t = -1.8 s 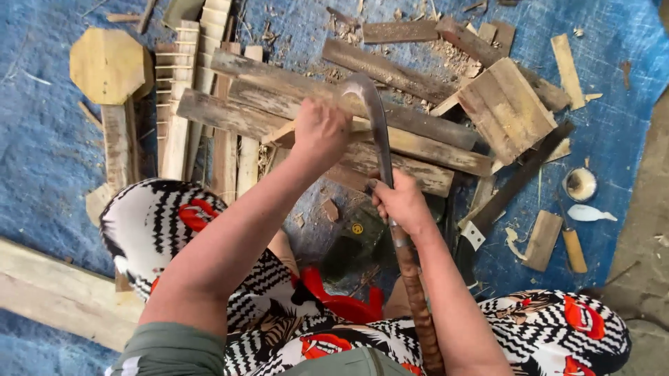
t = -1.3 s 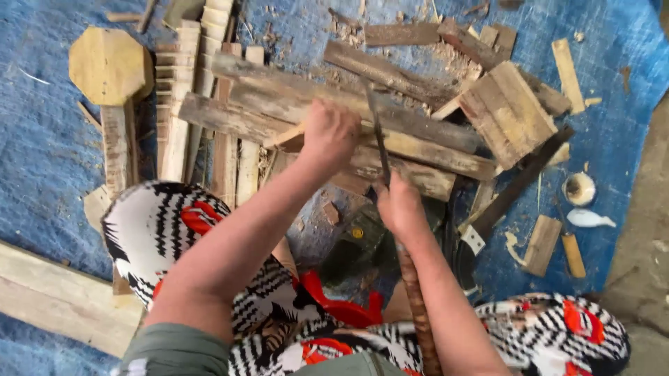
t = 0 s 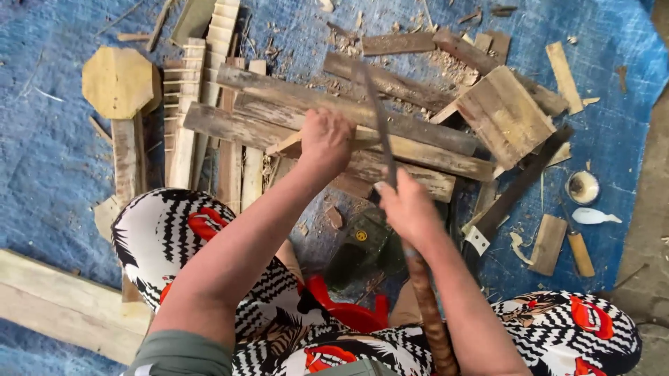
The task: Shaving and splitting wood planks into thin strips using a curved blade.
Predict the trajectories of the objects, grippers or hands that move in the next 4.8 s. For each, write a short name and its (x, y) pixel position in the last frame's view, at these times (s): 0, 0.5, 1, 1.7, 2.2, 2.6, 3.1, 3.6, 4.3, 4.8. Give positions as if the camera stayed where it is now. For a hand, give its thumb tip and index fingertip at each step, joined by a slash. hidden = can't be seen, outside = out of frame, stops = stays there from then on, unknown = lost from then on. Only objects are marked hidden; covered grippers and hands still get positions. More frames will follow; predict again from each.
curved billhook blade with wooden handle: (410, 253) (399, 242) (426, 274) (419, 266) (399, 235) (411, 267) (404, 241) (401, 240) (399, 245) (415, 254)
right hand: (384, 186)/(384, 181) (379, 189)/(373, 185) (394, 189)/(396, 176) (393, 185)/(392, 175) (373, 188)/(370, 187) (385, 189)/(387, 185) (380, 184)/(377, 184) (377, 187)/(377, 185) (378, 183)/(382, 185) (392, 183)/(390, 173)

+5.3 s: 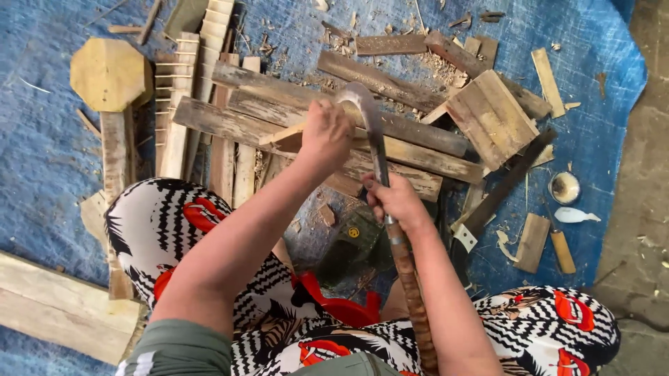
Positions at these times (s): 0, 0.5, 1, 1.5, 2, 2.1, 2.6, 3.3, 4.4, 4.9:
curved billhook blade with wooden handle: (394, 232) (402, 253) (395, 234) (397, 239) (427, 263) (414, 262) (394, 226) (397, 230) (391, 232) (410, 266)
right hand: (367, 181)/(365, 179) (379, 176)/(380, 174) (374, 181)/(370, 178) (371, 181)/(370, 180) (399, 178)/(399, 165) (388, 180)/(390, 173) (375, 178)/(372, 181) (372, 181)/(368, 180) (365, 186)/(363, 186) (378, 185)/(381, 179)

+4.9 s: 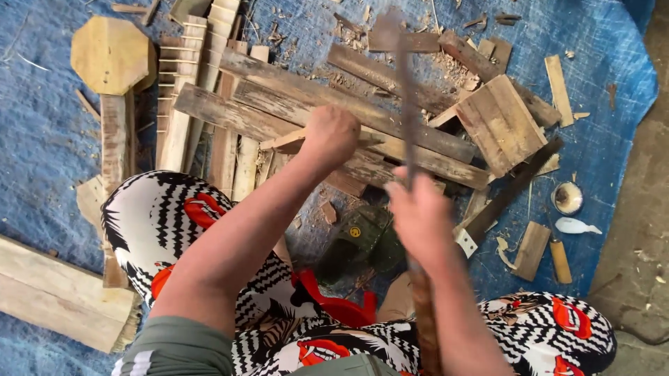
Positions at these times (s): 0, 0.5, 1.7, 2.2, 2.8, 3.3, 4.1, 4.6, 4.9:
curved billhook blade with wooden handle: (416, 269) (393, 238) (395, 246) (405, 245) (400, 227) (409, 224) (402, 220) stops
short pale wooden board: (298, 138) (297, 137) (294, 136) (295, 135) (307, 129) (311, 125) (306, 155) (307, 153) (306, 150)
left hand: (348, 136)/(341, 135) (345, 130)/(340, 134) (340, 131)/(337, 136) (344, 129)/(339, 133) (362, 122)/(358, 129) (368, 126)/(357, 127) (366, 144)/(350, 138) (359, 138)/(354, 142) (355, 135)/(353, 140)
right hand: (388, 186)/(391, 180) (374, 184)/(369, 183) (377, 183)/(380, 179) (381, 179)/(380, 175) (382, 176)/(380, 175) (390, 173)/(387, 170) (388, 175)/(381, 176) (387, 177)/(381, 180) (386, 181)/(381, 181)

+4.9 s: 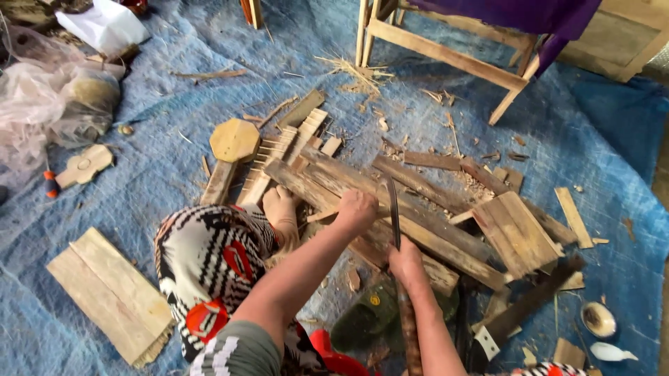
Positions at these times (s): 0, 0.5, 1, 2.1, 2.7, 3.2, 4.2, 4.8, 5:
curved billhook blade with wooden handle: (401, 287) (412, 302) (409, 310) (402, 299) (403, 310) (430, 292) (426, 311) (406, 298) (431, 294)
right hand: (392, 247)/(388, 249) (400, 251)/(396, 250) (396, 251)/(394, 253) (389, 252)/(385, 251) (387, 249)/(390, 250) (415, 231)/(414, 214) (405, 242)/(406, 228) (391, 248)/(389, 244) (411, 240)/(413, 222)

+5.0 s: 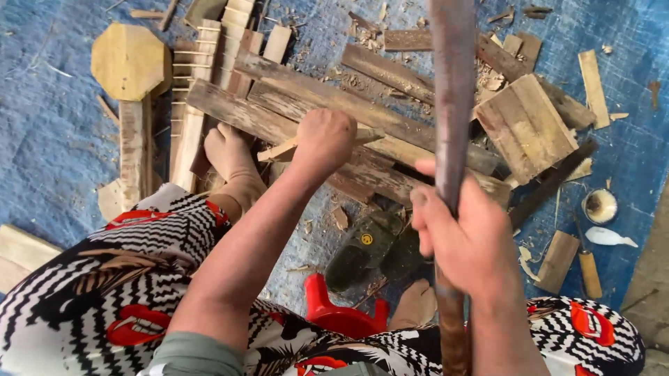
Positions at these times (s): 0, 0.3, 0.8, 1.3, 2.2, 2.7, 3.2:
curved billhook blade with wooden handle: (447, 274) (400, 256) (433, 268) (398, 235) (398, 234) (398, 246) (418, 227)
right hand: (414, 199)/(414, 167) (376, 184)/(382, 178) (404, 183)/(398, 167) (372, 182)/(370, 181) (370, 186)/(366, 182) (379, 182)/(379, 180) (393, 175)/(388, 168)

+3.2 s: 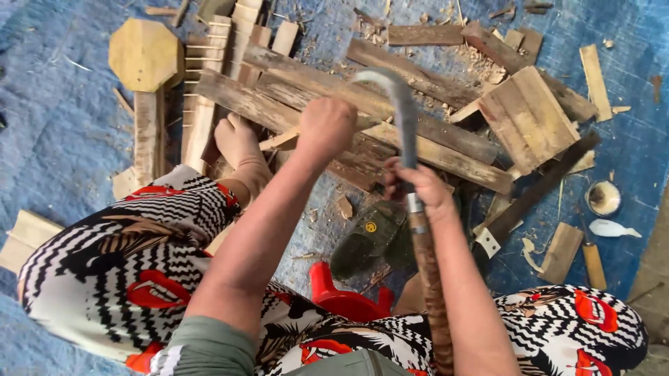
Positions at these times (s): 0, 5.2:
curved billhook blade with wooden handle: (417, 219) (367, 292)
short pale wooden board: (296, 136) (362, 138)
left hand: (344, 121)/(343, 126) (446, 284)/(445, 261)
right hand: (392, 168)/(388, 162) (399, 136)/(389, 132)

